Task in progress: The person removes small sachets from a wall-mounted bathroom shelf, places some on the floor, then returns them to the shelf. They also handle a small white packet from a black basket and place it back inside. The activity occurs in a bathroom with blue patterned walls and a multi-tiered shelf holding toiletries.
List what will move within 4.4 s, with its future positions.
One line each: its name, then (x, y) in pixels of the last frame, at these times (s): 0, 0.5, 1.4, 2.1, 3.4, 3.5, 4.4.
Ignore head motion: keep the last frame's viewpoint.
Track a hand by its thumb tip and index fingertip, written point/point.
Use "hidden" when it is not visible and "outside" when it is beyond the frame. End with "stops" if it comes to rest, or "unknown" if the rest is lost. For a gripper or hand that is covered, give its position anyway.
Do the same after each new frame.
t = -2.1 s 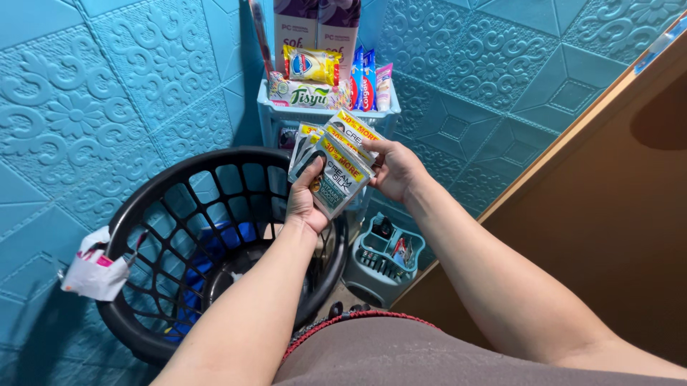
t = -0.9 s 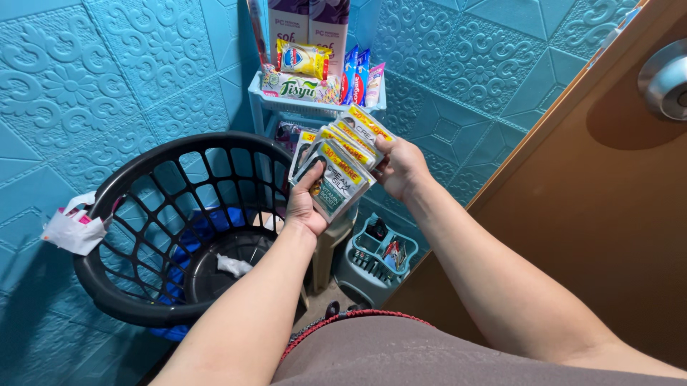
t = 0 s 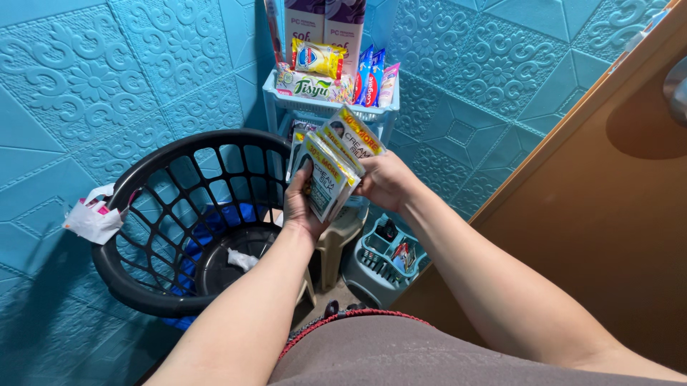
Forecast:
stack of Cream Silk sachets: (334, 163) (334, 163) (321, 158) (324, 154) (342, 153) (341, 152) (319, 167)
left hand: (306, 164)/(324, 160) (305, 161)/(324, 155) (292, 155)/(310, 147) (293, 150)/(312, 141) (309, 156)/(328, 152) (306, 154)/(326, 152) (266, 175)/(308, 148)
right hand: (351, 160)/(341, 148) (346, 157)/(337, 144) (332, 157)/(329, 146) (334, 161)/(342, 139) (374, 134)/(376, 122) (375, 133)/(376, 123) (331, 168)/(336, 156)

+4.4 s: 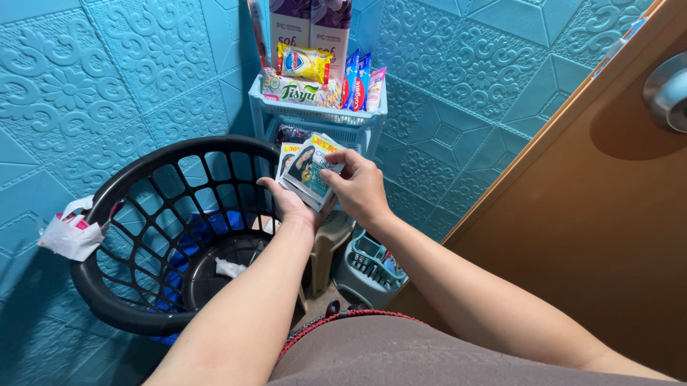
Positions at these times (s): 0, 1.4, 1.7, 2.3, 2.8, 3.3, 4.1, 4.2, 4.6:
stack of Cream Silk sachets: (310, 172) (311, 138) (312, 125) (309, 118) (295, 134) (283, 144) (319, 132) (327, 131) (338, 138)
left hand: (256, 180)/(297, 152) (306, 130)/(305, 117) (307, 117)/(302, 102) (299, 107)/(301, 96) (292, 123)/(287, 107) (253, 122)/(252, 100) (293, 100)/(309, 115) (301, 103)/(314, 115) (314, 123)/(308, 124)
right hand: (323, 172)/(327, 160) (319, 156)/(345, 122) (326, 138)/(347, 111) (321, 115)/(360, 98) (309, 135)/(305, 129) (294, 143)/(291, 134) (334, 129)/(324, 123) (343, 127)/(330, 122) (349, 131)/(336, 129)

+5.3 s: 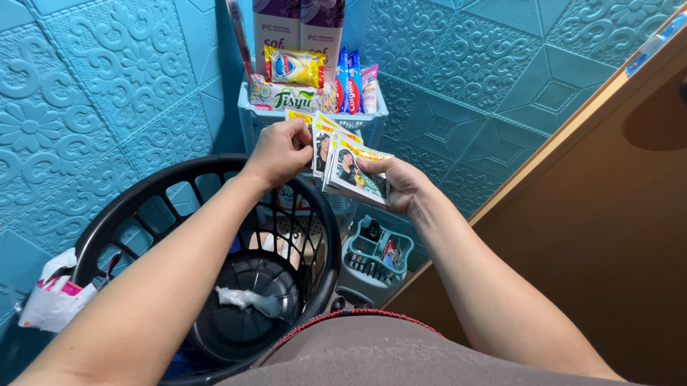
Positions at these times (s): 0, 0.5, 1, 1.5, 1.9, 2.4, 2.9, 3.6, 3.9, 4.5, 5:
stack of Cream Silk sachets: (346, 161) (353, 153) (349, 165) (354, 172) (356, 162) (398, 139) (365, 158) (359, 161) stops
left hand: (314, 146)/(305, 145) (319, 140)/(333, 129) (325, 164)/(331, 151) (320, 163)/(320, 157) (317, 162)/(321, 153) (301, 169)/(305, 159) (325, 139)/(325, 150) (318, 126)/(336, 123) (313, 125)/(331, 120) (312, 124)/(333, 121) (313, 124)/(333, 126)
right hand: (360, 160)/(349, 159) (370, 155)/(356, 147) (358, 162)/(345, 161) (356, 168)/(349, 167) (373, 160)/(362, 164) (409, 144)/(393, 139) (391, 150)/(376, 148) (375, 154)/(359, 148) (377, 155)/(361, 145) (375, 155)/(361, 147) (371, 156)/(355, 146)

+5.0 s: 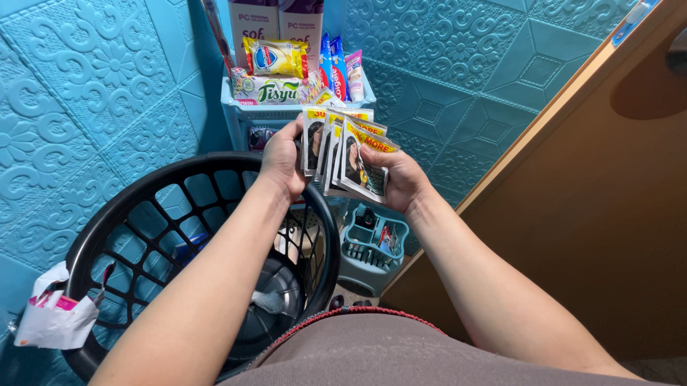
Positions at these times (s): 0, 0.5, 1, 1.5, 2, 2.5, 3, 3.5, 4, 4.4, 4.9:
stack of Cream Silk sachets: (348, 153) (350, 154) (347, 152) (345, 152) (343, 156) (351, 162) (376, 167) (385, 169) (380, 176) stops
left hand: (303, 115)/(323, 117) (298, 115)/(316, 116) (304, 118)/(320, 114) (307, 117)/(315, 109) (295, 120)/(302, 117) (313, 125)/(322, 131) (345, 132)/(352, 141) (337, 134)/(344, 137) (316, 132)/(327, 135) (315, 134)/(326, 139) (282, 143)/(293, 142)
right hand: (363, 146)/(347, 136) (369, 149)/(354, 130) (364, 149)/(353, 135) (362, 150)/(350, 136) (365, 153)/(355, 144) (355, 158)/(352, 125) (384, 163)/(379, 147) (401, 167)/(394, 153) (405, 186)/(400, 175) (407, 186)/(401, 175) (415, 187)/(411, 177)

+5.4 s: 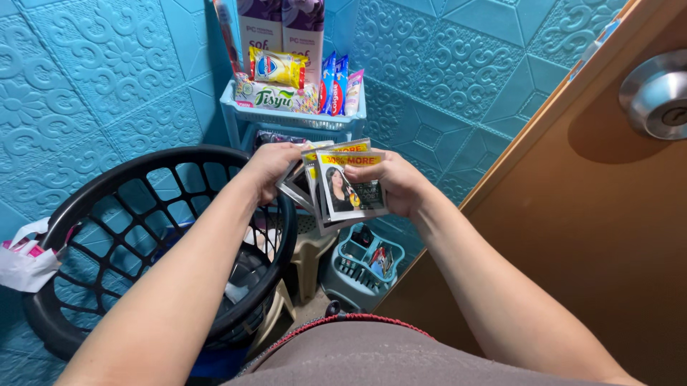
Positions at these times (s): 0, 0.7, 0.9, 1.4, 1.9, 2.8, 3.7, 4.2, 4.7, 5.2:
stack of Cream Silk sachets: (341, 184) (337, 182) (334, 179) (340, 171) (357, 164) (344, 177) (349, 193) (350, 194) (357, 193) (353, 199)
single green and silver sachet: hidden hidden hidden hidden (332, 189) (320, 310) stops
left hand: (304, 154)/(307, 158) (315, 156)/(323, 163) (312, 158)/(324, 162) (305, 161)/(318, 157) (297, 159)/(309, 146) (320, 169)/(323, 162) (327, 182)/(337, 179) (329, 173)/(337, 172) (352, 180)/(352, 174) (337, 173)/(349, 183)
right hand: (350, 171)/(340, 160) (340, 167)/(330, 169) (338, 164)/(329, 164) (353, 155)/(345, 151) (384, 157)/(370, 148) (356, 174)/(343, 168) (373, 184)/(361, 184) (363, 196)/(359, 185) (367, 185)/(360, 189) (358, 204)/(356, 198)

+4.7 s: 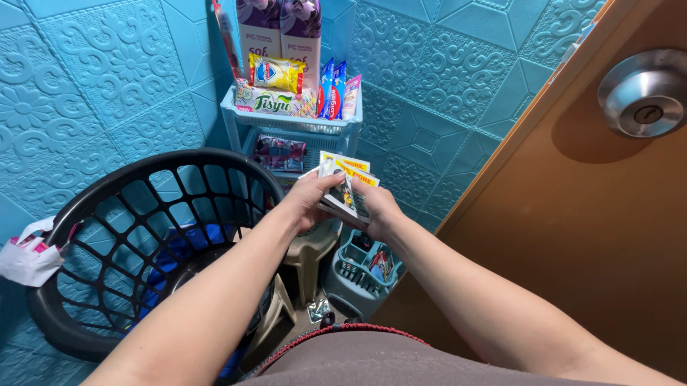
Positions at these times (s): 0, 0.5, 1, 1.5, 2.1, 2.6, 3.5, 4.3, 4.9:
stack of Cream Silk sachets: (346, 188) (343, 194) (335, 185) (339, 194) (319, 177) (276, 165) (294, 175) (323, 154) (335, 156)
left hand: (340, 175)/(341, 170) (327, 168)/(340, 179) (295, 172)/(304, 176) (322, 169)/(307, 164) (305, 168)/(303, 179) (229, 132)/(273, 147) (287, 161)/(297, 174) (315, 153)/(322, 151) (321, 160)/(322, 162)
right hand: (355, 180)/(349, 184) (348, 198)/(346, 193) (361, 188)/(359, 183) (345, 193)/(346, 190) (315, 180)/(319, 169) (269, 180)/(281, 162) (288, 174)/(293, 171) (335, 161)/(333, 163) (347, 164)/(345, 162)

